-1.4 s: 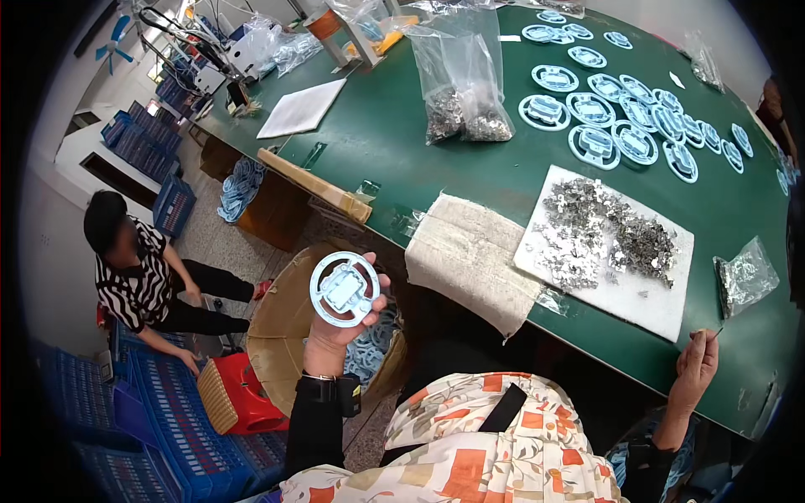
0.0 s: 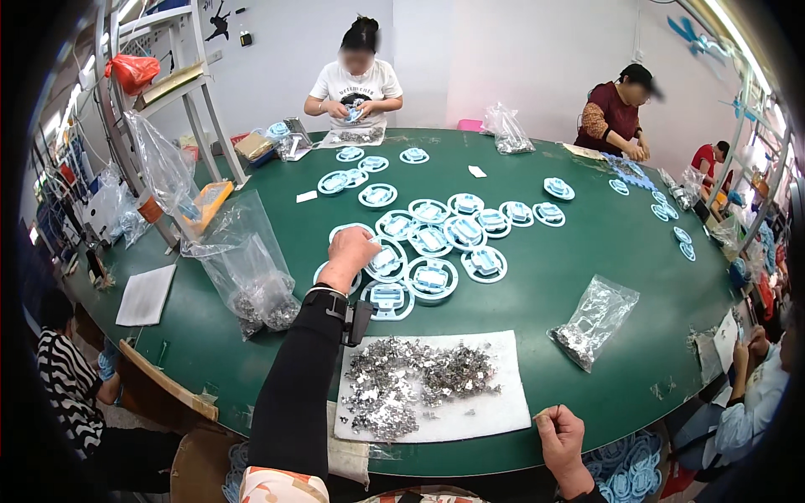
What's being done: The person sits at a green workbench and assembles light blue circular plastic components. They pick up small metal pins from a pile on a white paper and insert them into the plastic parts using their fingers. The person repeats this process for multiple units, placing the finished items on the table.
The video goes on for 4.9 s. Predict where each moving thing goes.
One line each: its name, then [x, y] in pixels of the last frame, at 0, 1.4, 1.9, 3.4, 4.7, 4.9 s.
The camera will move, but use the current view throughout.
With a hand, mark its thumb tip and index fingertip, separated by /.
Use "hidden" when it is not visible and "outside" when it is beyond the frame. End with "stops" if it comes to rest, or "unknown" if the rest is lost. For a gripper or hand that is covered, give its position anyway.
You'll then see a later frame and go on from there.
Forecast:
light blue plastic wheel: [384, 259] [448, 473] [427, 487] [436, 473] [457, 442] [457, 444]
thin metal pick tool: hidden [490, 418] [456, 405] [486, 413] [482, 424] [475, 429]
small metal clip: hidden [465, 409] [447, 414] [471, 439] hidden hidden
left hand: [378, 248]/[368, 239] [432, 460]/[444, 464] [429, 455]/[443, 456] [463, 443]/[460, 445] [457, 435]/[457, 412] [457, 436]/[457, 414]
right hand: [541, 415]/[541, 423] [477, 427]/[478, 415] [452, 418]/[456, 413] [476, 437]/[475, 437] [481, 434]/[486, 427] [478, 436]/[481, 429]

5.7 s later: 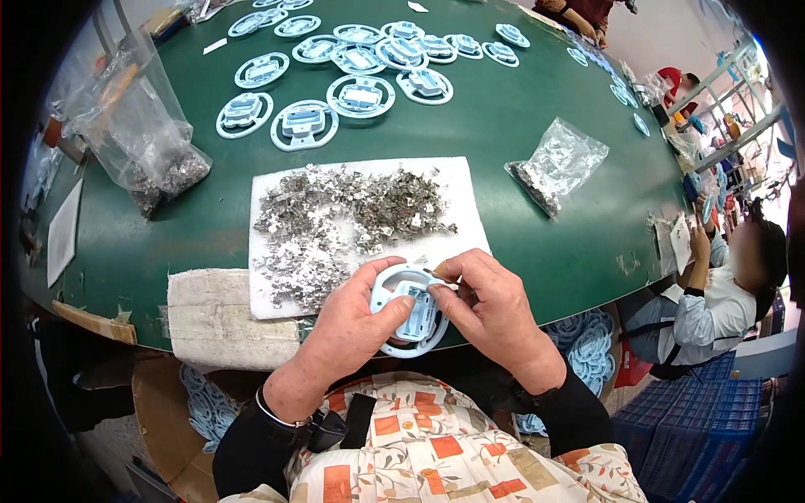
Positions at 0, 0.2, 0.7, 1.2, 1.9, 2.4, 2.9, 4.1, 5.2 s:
light blue plastic wheel: [410, 311] [413, 310] [421, 330] [370, 312] [418, 271] [412, 350] [385, 366] [402, 350] [361, 372]
thin metal pick tool: [443, 280] [455, 272] [464, 274] [439, 268] hidden hidden [377, 269] [449, 264] [339, 244]
left hand: [407, 301]/[401, 268] [408, 304]/[409, 265] [401, 312]/[414, 275] [360, 281]/[405, 284] [386, 274]/[382, 246] [419, 341]/[424, 316] [390, 340]/[401, 330] [413, 307]/[411, 307] [356, 332]/[378, 328]
right hand: [441, 289]/[447, 275] [444, 283]/[446, 273] [437, 293]/[430, 300] [400, 296]/[413, 293] [458, 295]/[446, 292] [445, 319]/[440, 319] [391, 274]/[376, 259] [428, 299]/[427, 303] [358, 253]/[367, 247]

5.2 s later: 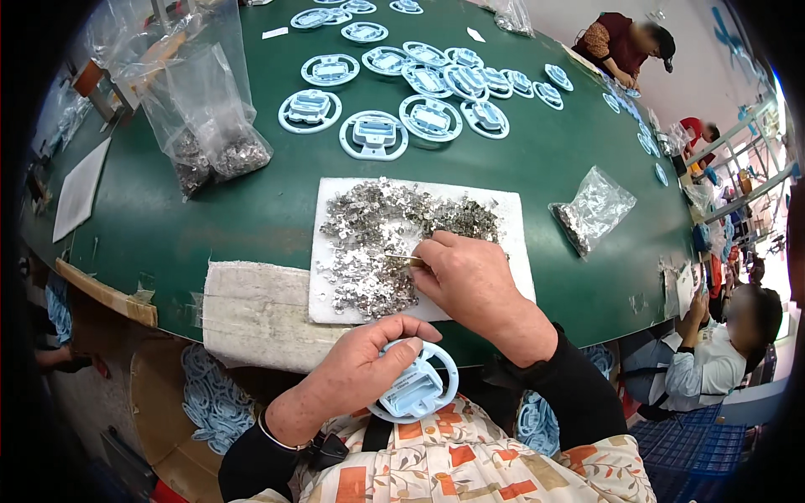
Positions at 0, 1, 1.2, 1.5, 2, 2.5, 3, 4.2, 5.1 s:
light blue plastic wheel: [414, 381] [457, 363] [462, 350] [454, 338] [449, 336] [457, 334] [399, 368] stops
thin metal pick tool: [402, 258] [518, 309] [522, 290] [521, 308] [481, 308] [526, 305] [469, 274] [435, 287] [485, 268]
left hand: [416, 343]/[433, 341] [470, 313]/[474, 312] [478, 316]/[476, 308] [448, 298]/[464, 287] [440, 298]/[453, 290] [440, 304]/[456, 288] [374, 333]/[394, 322] [382, 333]/[402, 327] [378, 336]/[397, 328]
right hand: [421, 269]/[429, 265] [499, 316]/[499, 302] [496, 312]/[493, 309] [499, 320]/[501, 314] [480, 321]/[485, 315] [503, 322]/[505, 322] [474, 291]/[479, 289] [442, 299]/[444, 292] [491, 286]/[494, 277]

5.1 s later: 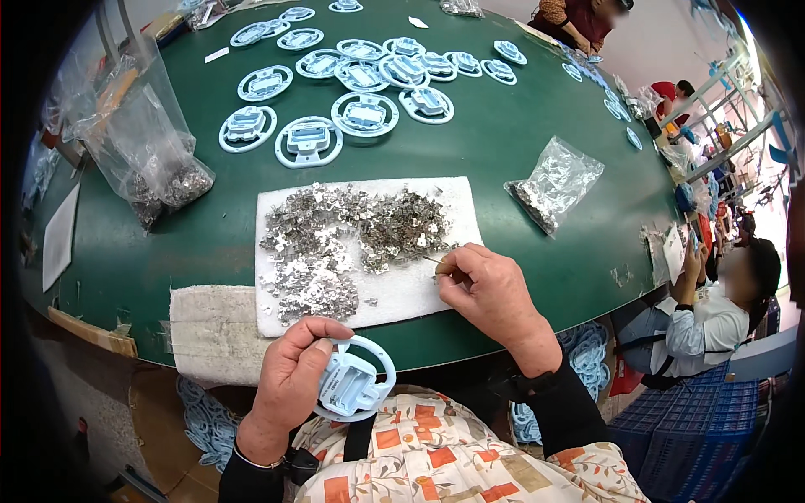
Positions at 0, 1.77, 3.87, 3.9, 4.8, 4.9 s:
thin metal pick tool: [435, 260] hidden [313, 176] [313, 176] [295, 172] [292, 174]
left hand: [326, 345]/[344, 335] [334, 351]/[357, 343] [352, 341]/[373, 339] stops
right hand: [444, 279]/[446, 269] [343, 204]/[338, 187] [333, 178]/[320, 171] [332, 179]/[320, 171] [317, 180]/[315, 172] [314, 181]/[313, 175]

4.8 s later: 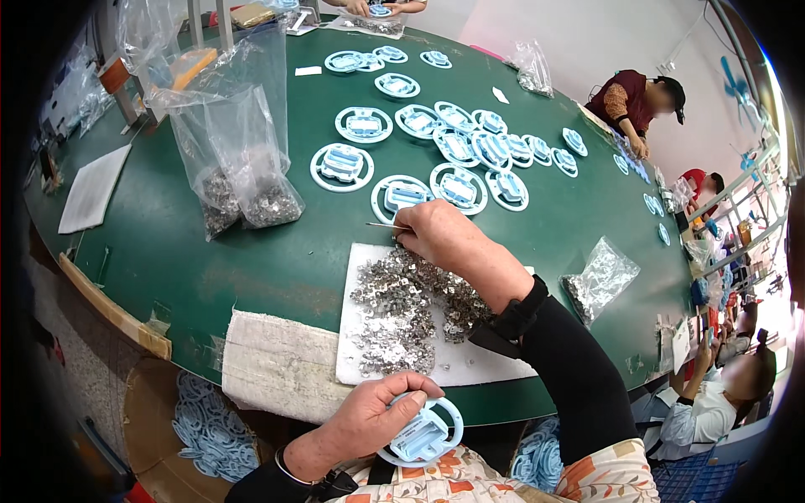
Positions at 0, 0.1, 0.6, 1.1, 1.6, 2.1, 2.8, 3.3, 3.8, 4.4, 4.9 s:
light blue plastic wheel: [419, 430] [418, 430] [419, 431] [427, 424] [440, 411] [459, 416] [473, 402] [465, 401] [478, 400] [471, 392] [472, 393]
thin metal pick tool: [384, 226] [382, 228] [437, 270] [468, 296] [489, 361] [513, 358] [511, 387] [501, 381] [516, 370] hidden hidden
small metal clip: hidden hidden hidden [455, 310] [474, 370] [485, 375] [498, 389] [486, 383] hidden hidden hidden
left hand: [421, 396]/[436, 396] [420, 397]/[435, 396] [416, 392]/[431, 390] [426, 379]/[438, 376] [459, 374]/[462, 363] [474, 380]/[473, 374] [467, 361]/[481, 349] [487, 387]/[482, 358] [479, 394]/[487, 357] [478, 392]/[465, 356] [480, 394]/[468, 358]
right hand: [405, 240]/[403, 231] [403, 241]/[402, 235] [441, 286]/[441, 275] [471, 318]/[468, 305] [481, 379]/[488, 366] [499, 376]/[494, 372] [504, 393]/[511, 388] [495, 396]/[502, 386] [500, 389]/[500, 366] [508, 398]/[503, 380] [511, 405]/[501, 382]

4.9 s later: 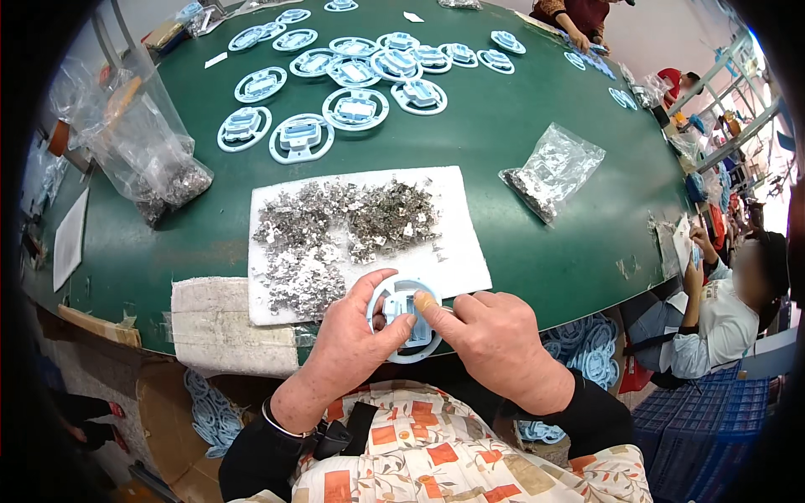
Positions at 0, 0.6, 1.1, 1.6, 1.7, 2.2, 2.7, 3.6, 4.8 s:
light blue plastic wheel: [404, 319] [420, 325] [382, 308] [373, 305] [371, 301] [367, 298] [391, 284] [397, 365] [400, 341]
thin metal pick tool: hidden [455, 275] hidden hidden hidden hidden hidden [423, 274] [456, 272]
left hand: [410, 319]/[395, 280] [409, 319]/[408, 276] [374, 274]/[411, 266] [385, 303]/[406, 261] [376, 288]/[413, 256] [346, 266]/[421, 261] [368, 268]/[405, 253] [395, 338]/[410, 336] [414, 302]/[411, 295]
right hand: [453, 328]/[428, 300] [453, 294]/[432, 285] [454, 305]/[438, 276] [409, 348]/[389, 318] [423, 345]/[409, 313] [418, 357]/[419, 332] [413, 346]/[418, 317] [420, 280]/[414, 266] [427, 300]/[428, 295]

